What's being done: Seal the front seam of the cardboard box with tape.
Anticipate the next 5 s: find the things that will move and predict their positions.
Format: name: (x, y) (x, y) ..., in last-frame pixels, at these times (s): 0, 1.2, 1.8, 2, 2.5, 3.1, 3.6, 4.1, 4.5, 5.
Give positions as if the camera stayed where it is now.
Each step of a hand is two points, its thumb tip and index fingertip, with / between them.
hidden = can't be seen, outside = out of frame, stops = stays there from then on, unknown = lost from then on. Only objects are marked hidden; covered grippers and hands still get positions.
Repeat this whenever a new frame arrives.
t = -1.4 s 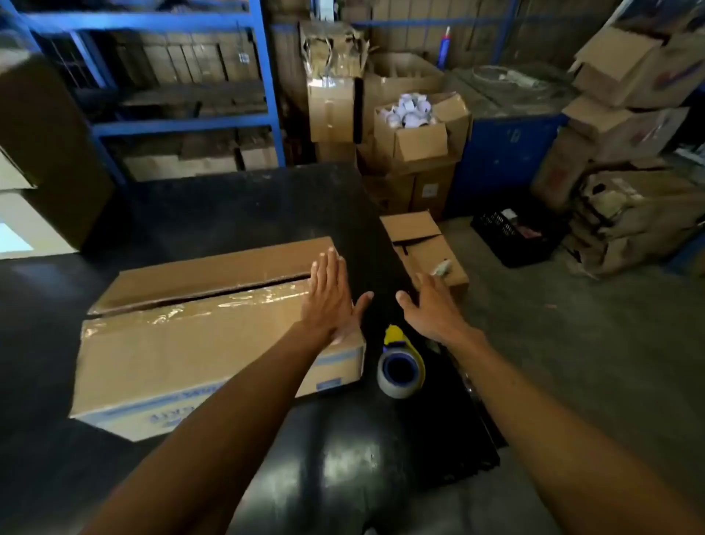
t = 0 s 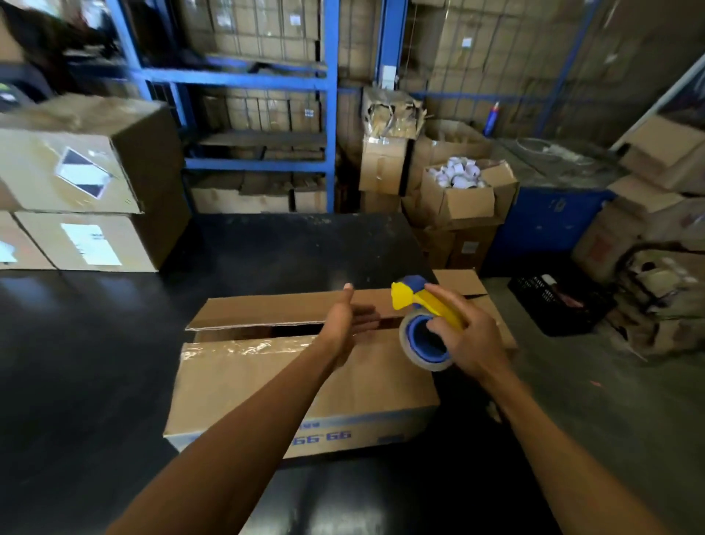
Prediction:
yellow and blue tape dispenser: (425, 323) (251, 330) (247, 332) (248, 332) (249, 334) (318, 331) (326, 333) (387, 326) (389, 327) (425, 322)
cardboard box with blue print: (303, 370) (306, 369) (318, 366) (325, 365) (311, 367) (315, 366) (317, 371) stops
left hand: (351, 286)/(376, 309) (184, 336)/(186, 328) (186, 349)/(189, 348) (188, 356)/(172, 365) (226, 354)/(218, 326) (228, 355)/(216, 325) (316, 371)/(290, 334) (319, 371)/(294, 329) (381, 369)/(347, 328) (383, 370)/(350, 327)
right hand: (431, 320)/(429, 285) (255, 338)/(242, 315) (250, 340)/(238, 320) (249, 339)/(239, 320) (248, 341)/(234, 325) (318, 338)/(304, 326) (319, 341)/(302, 328) (378, 337)/(359, 324) (379, 337)/(359, 325) (412, 333)/(393, 320)

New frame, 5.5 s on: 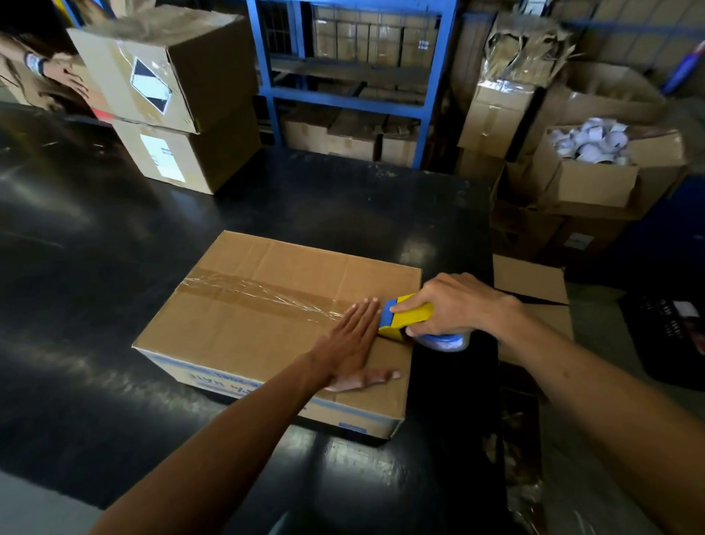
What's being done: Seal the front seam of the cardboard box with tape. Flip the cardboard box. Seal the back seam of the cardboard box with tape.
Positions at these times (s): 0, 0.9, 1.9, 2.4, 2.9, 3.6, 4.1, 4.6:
yellow and blue tape dispenser: (419, 321) (439, 358) (389, 376) (373, 443) (282, 445) (286, 460) (303, 461) (305, 451)
cardboard box with blue print: (283, 328) (285, 325) (337, 347) (313, 356) stops
left hand: (397, 370)/(379, 304) (422, 325)/(373, 287) (328, 452)/(367, 390) (311, 373)/(332, 387) (259, 372)/(281, 391) (194, 400)/(192, 401) (218, 415)/(214, 414) (242, 415)/(245, 365)
right hand: (404, 330)/(391, 304) (439, 374)/(434, 357) (379, 354)/(398, 327) (364, 444)/(384, 390) (272, 471)/(282, 409) (278, 495)/(276, 428) (288, 496)/(287, 441) (295, 481)/(285, 431)

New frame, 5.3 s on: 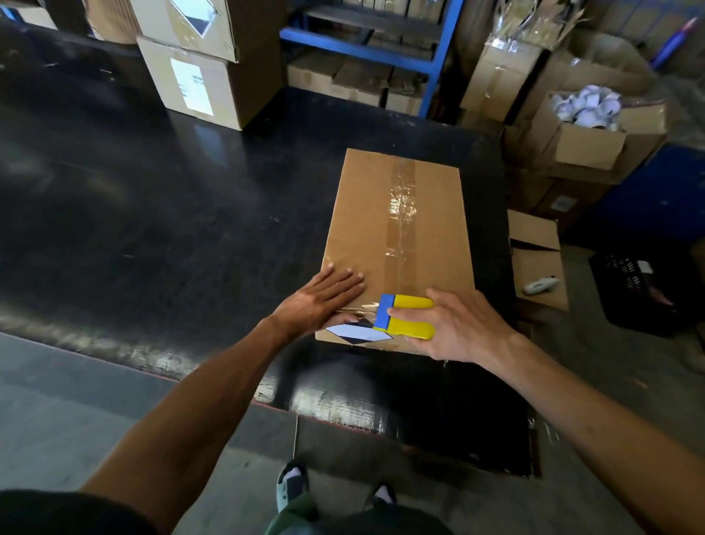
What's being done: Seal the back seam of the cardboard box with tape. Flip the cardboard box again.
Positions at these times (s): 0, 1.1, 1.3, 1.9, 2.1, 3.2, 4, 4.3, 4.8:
yellow and blue tape dispenser: (408, 317) (499, 332) (501, 335) (515, 338) (536, 340) (527, 315) (462, 261) (474, 241) (476, 254)
cardboard box with blue print: (397, 252) (403, 256) (404, 258) (403, 254) (405, 256) (398, 255) (328, 247) (324, 238) (327, 219)
left hand: (355, 312)/(359, 280) (405, 323)/(415, 285) (408, 323)/(416, 285) (444, 329)/(452, 294) (445, 329)/(453, 294) (469, 320)/(429, 268) (262, 291)/(286, 233) (431, 262)/(379, 232) (411, 291)/(376, 229)
right hand: (405, 336)/(389, 303) (497, 358)/(476, 319) (504, 363)/(484, 325) (521, 363)/(498, 324) (544, 369)/(523, 328) (515, 317)/(520, 288) (455, 248)/(462, 227) (470, 227)/(485, 212) (471, 240)/(486, 223)

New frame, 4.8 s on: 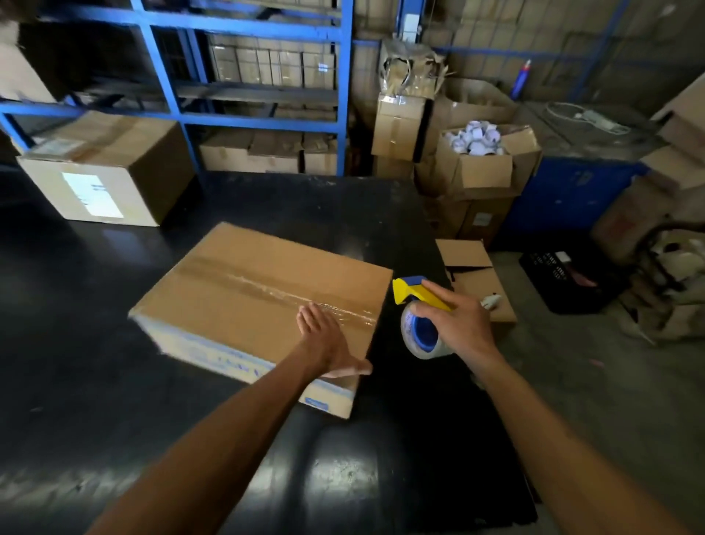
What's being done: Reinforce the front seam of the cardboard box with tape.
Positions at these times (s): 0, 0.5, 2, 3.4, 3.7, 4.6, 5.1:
yellow and blue tape dispenser: (422, 315) (390, 325) (381, 319) (336, 334) (327, 347) (321, 345) (316, 345)
cardboard box with blue print: (268, 312) (313, 304) (319, 296) (319, 296) (321, 296) (325, 293) (321, 285)
left hand: (371, 363)/(321, 306) (355, 368)/(317, 319) (317, 299)/(342, 318) (246, 331)/(250, 332) (246, 345)/(248, 345) (294, 343)/(304, 311) (296, 356)/(298, 321)
right hand: (413, 305)/(423, 282) (380, 313)/(391, 290) (376, 342)/(377, 299) (339, 363)/(323, 332) (332, 379)/(307, 346) (321, 364)/(302, 336) (320, 368)/(303, 339)

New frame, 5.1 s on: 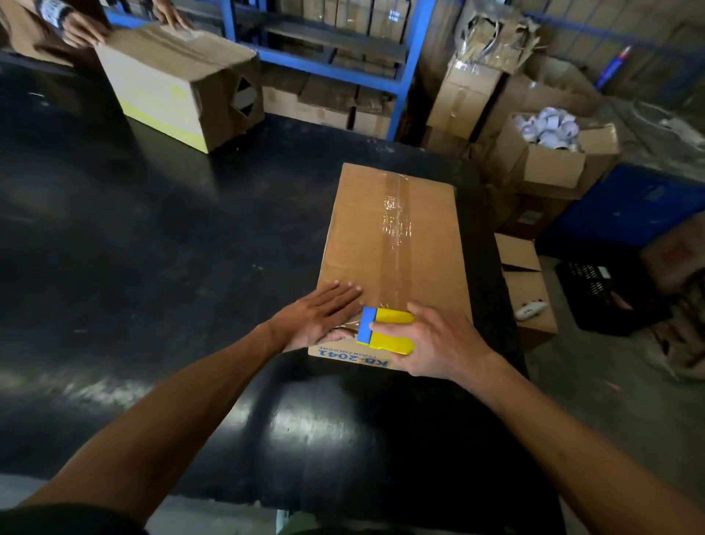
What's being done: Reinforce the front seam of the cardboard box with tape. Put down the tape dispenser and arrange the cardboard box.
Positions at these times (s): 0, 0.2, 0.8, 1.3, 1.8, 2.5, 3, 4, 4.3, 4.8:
yellow and blue tape dispenser: (387, 330) (408, 337) (462, 347) (475, 353) (537, 360) (559, 360) (535, 362) (511, 392) (521, 394) (516, 379)
cardboard box with blue print: (391, 265) (391, 267) (398, 271) (400, 271) (411, 273) (413, 275) (419, 277) (411, 270) (404, 269) (375, 275)
left hand: (351, 333)/(359, 297) (351, 333)/(358, 297) (399, 343)/(410, 304) (406, 343)/(415, 305) (418, 344)/(431, 304) (452, 351)/(461, 308) (457, 350)/(465, 312) (474, 324)/(440, 291) (476, 335)/(427, 280) (345, 370)/(357, 288)
right hand: (389, 356)/(371, 321) (409, 362)/(394, 327) (469, 388)/(449, 348) (471, 390)/(450, 348) (525, 387)/(500, 352) (543, 378)/(515, 346) (516, 386)/(495, 359) (507, 383)/(504, 386) (500, 344)/(514, 338) (398, 295)/(407, 271)

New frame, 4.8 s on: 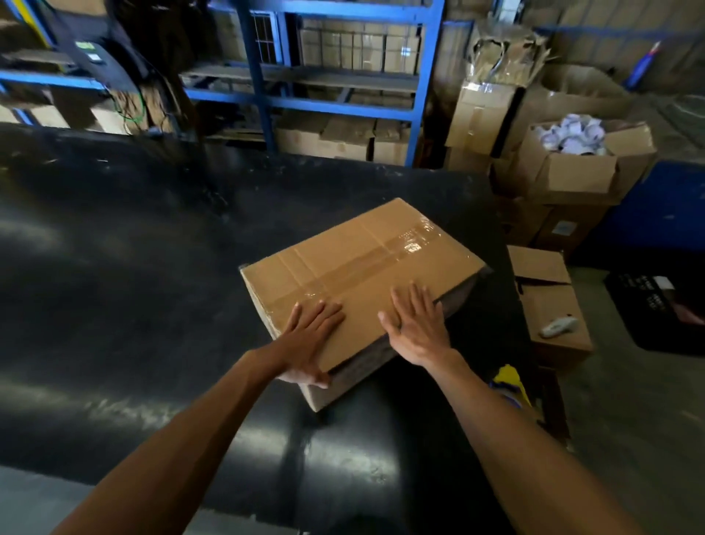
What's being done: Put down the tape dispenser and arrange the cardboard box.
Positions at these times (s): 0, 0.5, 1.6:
cardboard box with blue print: (358, 292) (346, 284) (361, 289)
left hand: (331, 385)/(343, 306) (277, 329)/(294, 279) (321, 333)/(315, 278)
right hand: (383, 311)/(396, 288) (410, 307)/(429, 288) (421, 324)/(444, 307)

